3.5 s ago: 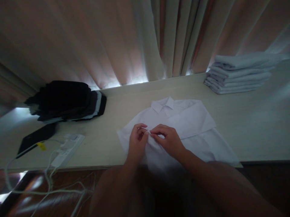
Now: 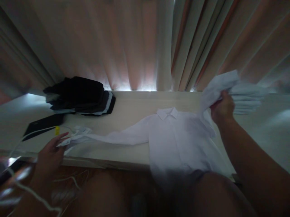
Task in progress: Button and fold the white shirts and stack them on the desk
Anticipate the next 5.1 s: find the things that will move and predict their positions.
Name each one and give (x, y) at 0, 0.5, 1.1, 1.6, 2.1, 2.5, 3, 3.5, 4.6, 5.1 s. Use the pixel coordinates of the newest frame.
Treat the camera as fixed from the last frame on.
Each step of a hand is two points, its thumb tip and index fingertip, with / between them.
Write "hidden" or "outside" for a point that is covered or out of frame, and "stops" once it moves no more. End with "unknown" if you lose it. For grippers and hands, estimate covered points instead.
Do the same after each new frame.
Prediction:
white long-sleeved shirt: (178, 146) (175, 149) (183, 147) (188, 146) (177, 147) (176, 148) (172, 146) (163, 138) (168, 147) (176, 164)

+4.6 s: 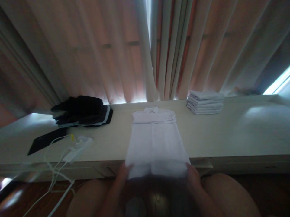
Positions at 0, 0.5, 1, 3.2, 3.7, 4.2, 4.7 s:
white long-sleeved shirt: (155, 142) (159, 149) (160, 149) (154, 129) (154, 127) (151, 129) (142, 140)
left hand: (136, 163)/(134, 162) (135, 170)/(137, 168) (136, 174)/(136, 174) (134, 116)/(132, 118) (137, 122)/(136, 124) unknown
right hand: (186, 161)/(185, 164) (205, 176)/(203, 174) (213, 176)/(204, 173) (165, 112)/(166, 109) (141, 144)/(142, 133) (136, 145)/(134, 137) unknown

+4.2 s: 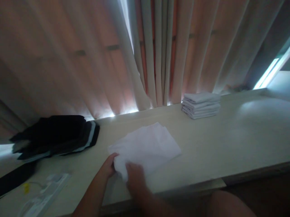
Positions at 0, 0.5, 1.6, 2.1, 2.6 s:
white long-sleeved shirt: (146, 149) (135, 170) (141, 169) (141, 172) (145, 152)

